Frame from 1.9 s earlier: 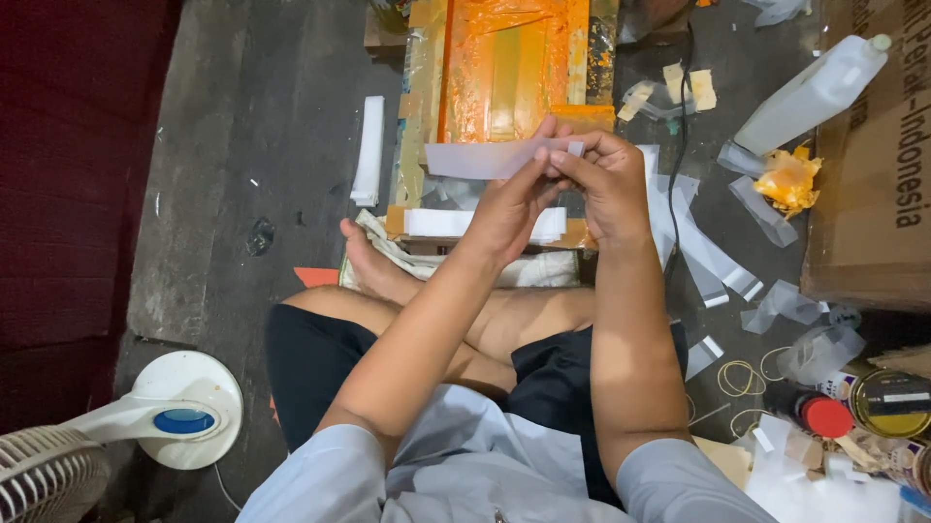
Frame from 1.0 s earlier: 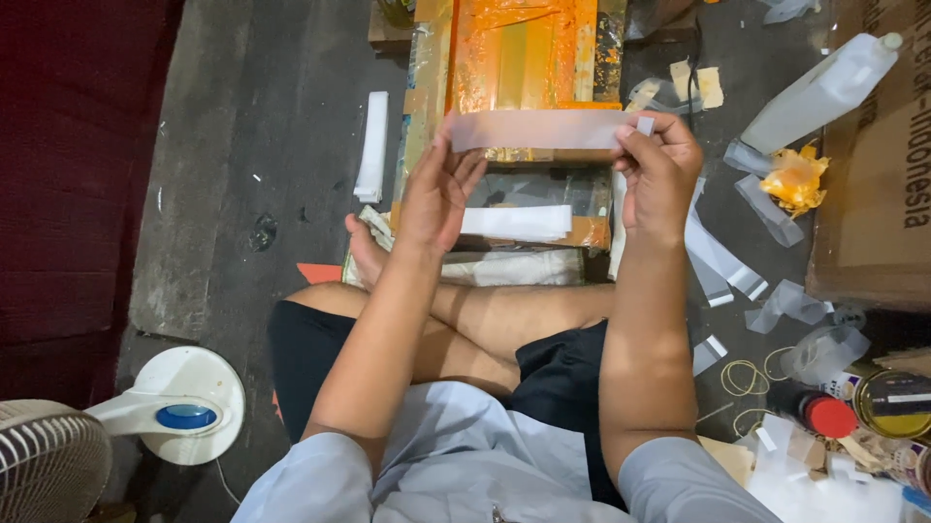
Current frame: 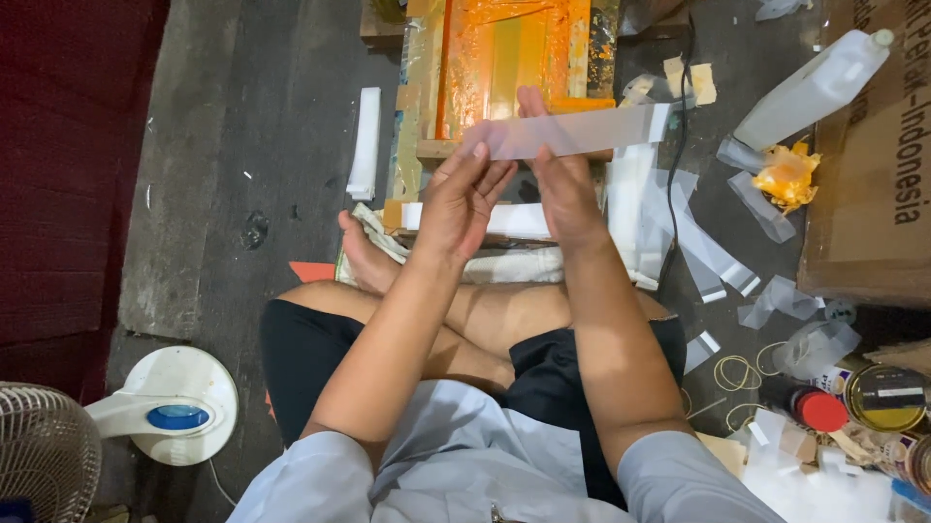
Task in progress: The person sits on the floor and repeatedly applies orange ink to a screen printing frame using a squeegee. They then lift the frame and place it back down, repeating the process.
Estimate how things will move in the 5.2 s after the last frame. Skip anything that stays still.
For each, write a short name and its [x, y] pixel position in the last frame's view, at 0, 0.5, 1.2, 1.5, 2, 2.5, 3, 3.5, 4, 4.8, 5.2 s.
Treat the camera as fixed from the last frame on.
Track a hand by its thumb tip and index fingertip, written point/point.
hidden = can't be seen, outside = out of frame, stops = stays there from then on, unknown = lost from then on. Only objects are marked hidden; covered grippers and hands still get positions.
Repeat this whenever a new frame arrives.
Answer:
translucent plastic strip with white tab: [567, 134] [556, 147] [486, 133] [485, 133] [490, 156] [486, 139] [507, 121] [492, 122] [478, 121] [504, 143] [483, 136]
left hand: [482, 150]/[487, 128] [495, 161]/[503, 148] [399, 142]/[402, 133] [400, 143]/[401, 139] [414, 169]/[413, 174] [414, 156]/[417, 147] [405, 136]/[392, 122] [403, 133]/[389, 131] [407, 127]/[399, 99] [535, 137]/[534, 112] [479, 130]/[484, 107]
right hand: [539, 146]/[534, 94] [517, 146]/[507, 109] [557, 123]/[545, 93] [562, 121]/[543, 96] [556, 143]/[555, 152] [565, 131]/[562, 118] [602, 129]/[616, 111] [581, 126]/[597, 113] [556, 137]/[569, 97] [537, 142]/[556, 117] [557, 138]/[574, 109]

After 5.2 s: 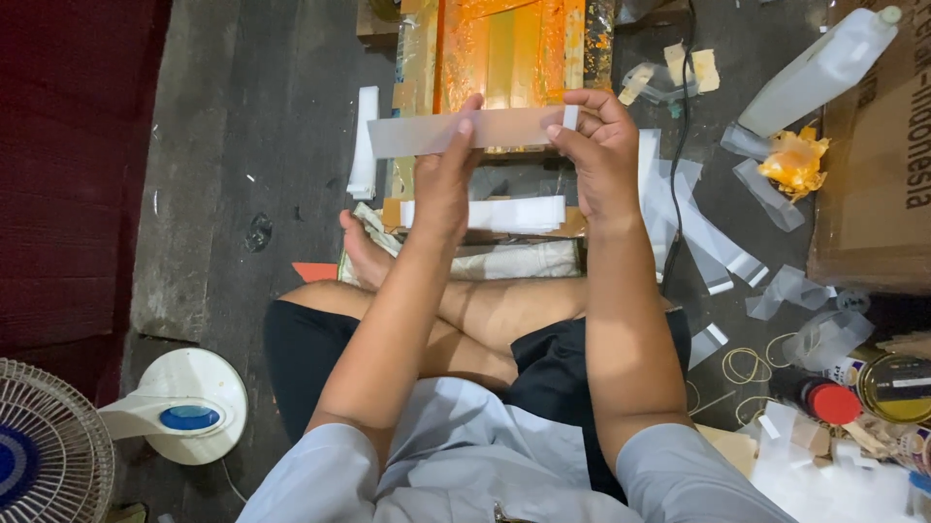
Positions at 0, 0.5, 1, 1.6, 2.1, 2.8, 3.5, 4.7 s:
translucent plastic strip with white tab: [474, 129] [494, 127] [559, 183] [498, 192] [552, 247] [572, 254] [404, 205] [349, 186]
wooden screen printing frame with orange ink: [508, 46] [508, 46] [508, 46] [508, 46] [508, 46] [508, 46] [508, 46] [483, 43]
small wooden squeegee: [579, 106] [579, 106] [579, 106] [579, 106] [579, 106] [579, 106] [579, 106] [556, 103]
left hand: [468, 123]/[475, 99] [396, 125]/[414, 108] [454, 146]/[470, 132] [406, 179]/[417, 171] [469, 197]/[461, 182] [561, 153]/[560, 145] [370, 138]/[368, 150] [418, 247]/[407, 234]
right hand: [549, 129]/[566, 98] [575, 118]/[596, 87] [522, 151]/[507, 116] [555, 124]/[551, 149] [588, 143]/[571, 124] [543, 151]/[528, 156] [522, 163]/[522, 161] [523, 154]/[523, 89]

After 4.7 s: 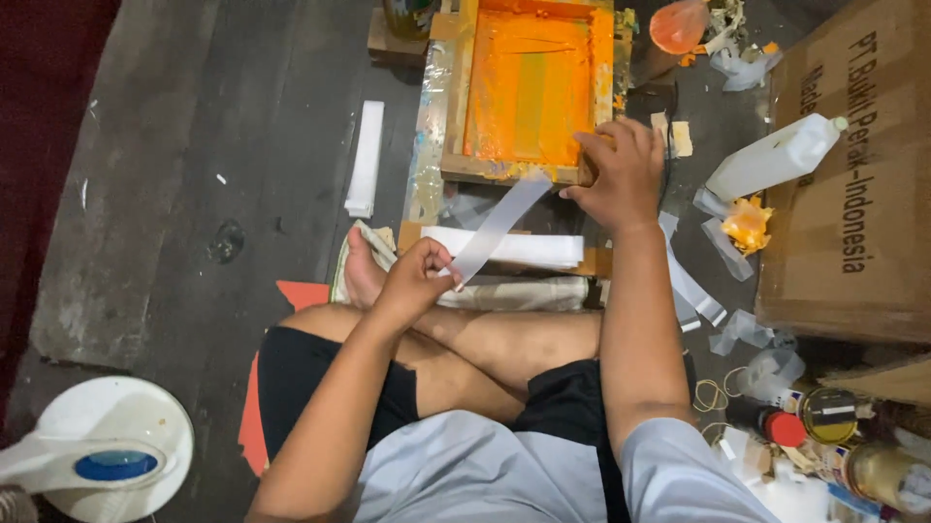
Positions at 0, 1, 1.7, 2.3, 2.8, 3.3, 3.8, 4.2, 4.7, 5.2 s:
translucent plastic strip with white tab: [498, 225] [526, 144] [521, 152] [514, 198] stops
wooden screen printing frame with orange ink: [531, 87] [549, 35] [550, 27] [549, 29] [540, 68] [533, 89] stops
small wooden squeegee: [596, 154] [665, 57] [668, 49] [657, 58] [623, 124] [593, 158] [568, 112] [535, 80] [530, 124] [534, 58]
left hand: [456, 277]/[448, 264] [527, 173]/[522, 156] [532, 218]/[526, 188] [503, 162]/[495, 140] [472, 154]/[445, 117] [476, 185]/[449, 137] [471, 189]/[445, 139] stops
right hand: [563, 196]/[578, 139] [615, 89]/[644, 63] [615, 79]/[648, 54] [606, 89]/[641, 64] [580, 173]/[606, 98] [568, 208]/[571, 132] [574, 125]/[557, 100] [524, 95]/[511, 73] [525, 130]/[519, 128] [515, 55]/[521, 49]

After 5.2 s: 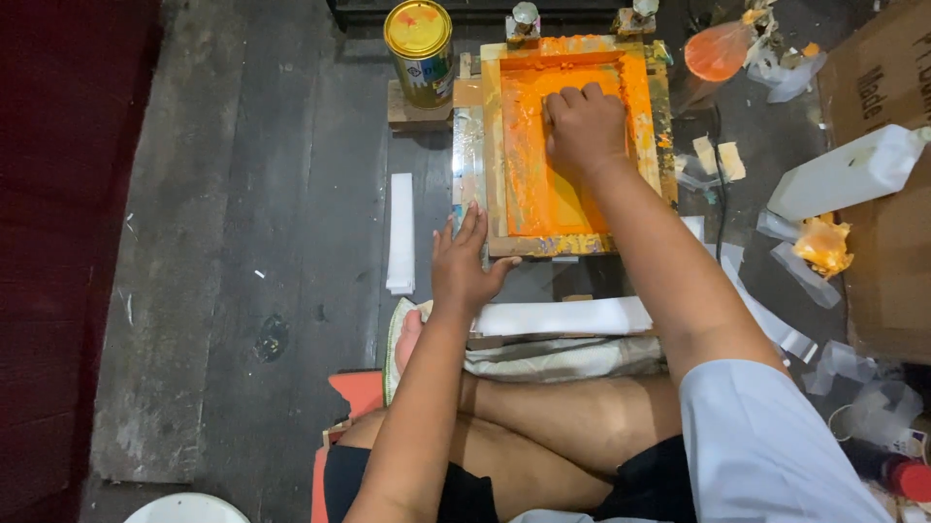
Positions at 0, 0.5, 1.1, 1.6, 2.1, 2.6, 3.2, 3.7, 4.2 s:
small wooden squeegee: [570, 116] [571, 185] [570, 146] [568, 171] [569, 181] [564, 154] [575, 182] [567, 149] [578, 198]
right hand: [549, 116]/[554, 109] [562, 205]/[559, 190] [561, 159]/[563, 163] [562, 192]/[551, 181] [563, 194]/[562, 195] [547, 170]/[546, 150] [556, 194]/[568, 189] [550, 177]/[551, 157] [569, 209]/[567, 205]

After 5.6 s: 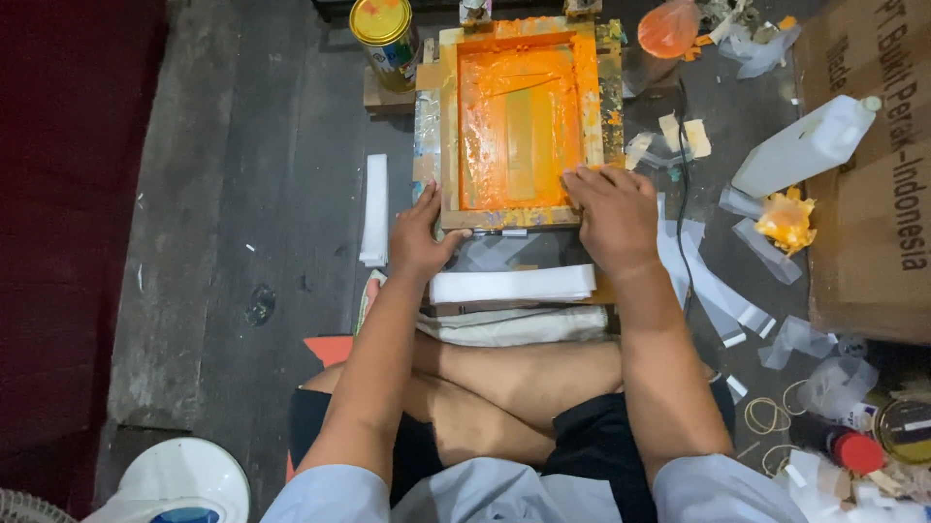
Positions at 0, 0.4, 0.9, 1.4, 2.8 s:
translucent plastic strip with white tab: [514, 232] [514, 232] [514, 232] [514, 232] [490, 268]
wooden screen printing frame with orange ink: [519, 125] [519, 125] [518, 120] [519, 104] [518, 124]
small wooden squeegee: [596, 183] [594, 192] [588, 187] [604, 155] [584, 198]
left hand: [469, 232]/[440, 188] [469, 233]/[441, 190] [465, 225]/[441, 191] [468, 226]/[445, 195] [416, 289]/[430, 269]
right hand: [588, 203]/[567, 180] [579, 225]/[564, 189] [572, 219]/[563, 178] [570, 197]/[575, 162] [566, 228]/[560, 181]

